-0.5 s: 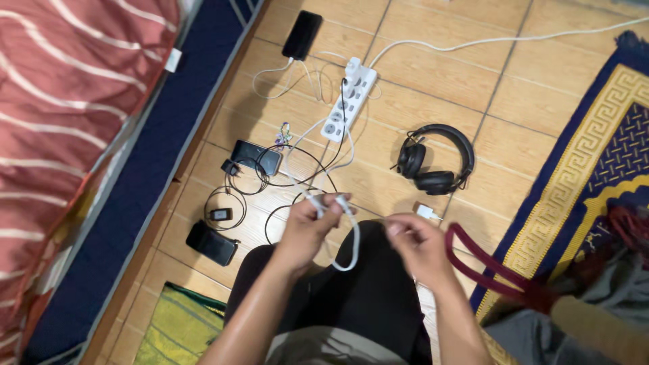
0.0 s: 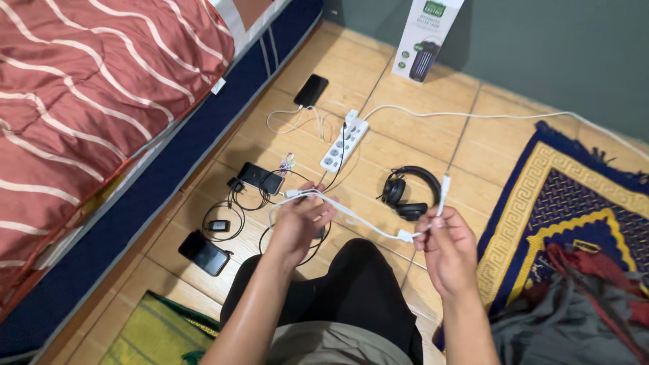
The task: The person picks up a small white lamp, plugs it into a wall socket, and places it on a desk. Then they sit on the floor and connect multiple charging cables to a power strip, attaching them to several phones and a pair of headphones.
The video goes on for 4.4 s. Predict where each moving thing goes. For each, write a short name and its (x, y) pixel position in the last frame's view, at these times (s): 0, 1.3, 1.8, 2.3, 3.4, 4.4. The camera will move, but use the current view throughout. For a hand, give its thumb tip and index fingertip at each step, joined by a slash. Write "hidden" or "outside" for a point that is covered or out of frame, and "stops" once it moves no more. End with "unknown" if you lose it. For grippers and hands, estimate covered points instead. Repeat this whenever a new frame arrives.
white charging cable: (360, 218) (431, 196) (388, 207) (396, 196) (312, 213) (348, 214)
left hand: (313, 195)/(315, 183) (356, 236)/(361, 248) (368, 225)/(383, 225) (318, 172)/(337, 190) (290, 185)/(324, 195) (346, 209)/(356, 209)
right hand: (436, 221)/(429, 218) (543, 171)/(543, 164) (374, 256)/(374, 248) (330, 274)/(339, 237) (337, 260)/(330, 251) (352, 265)/(349, 246)

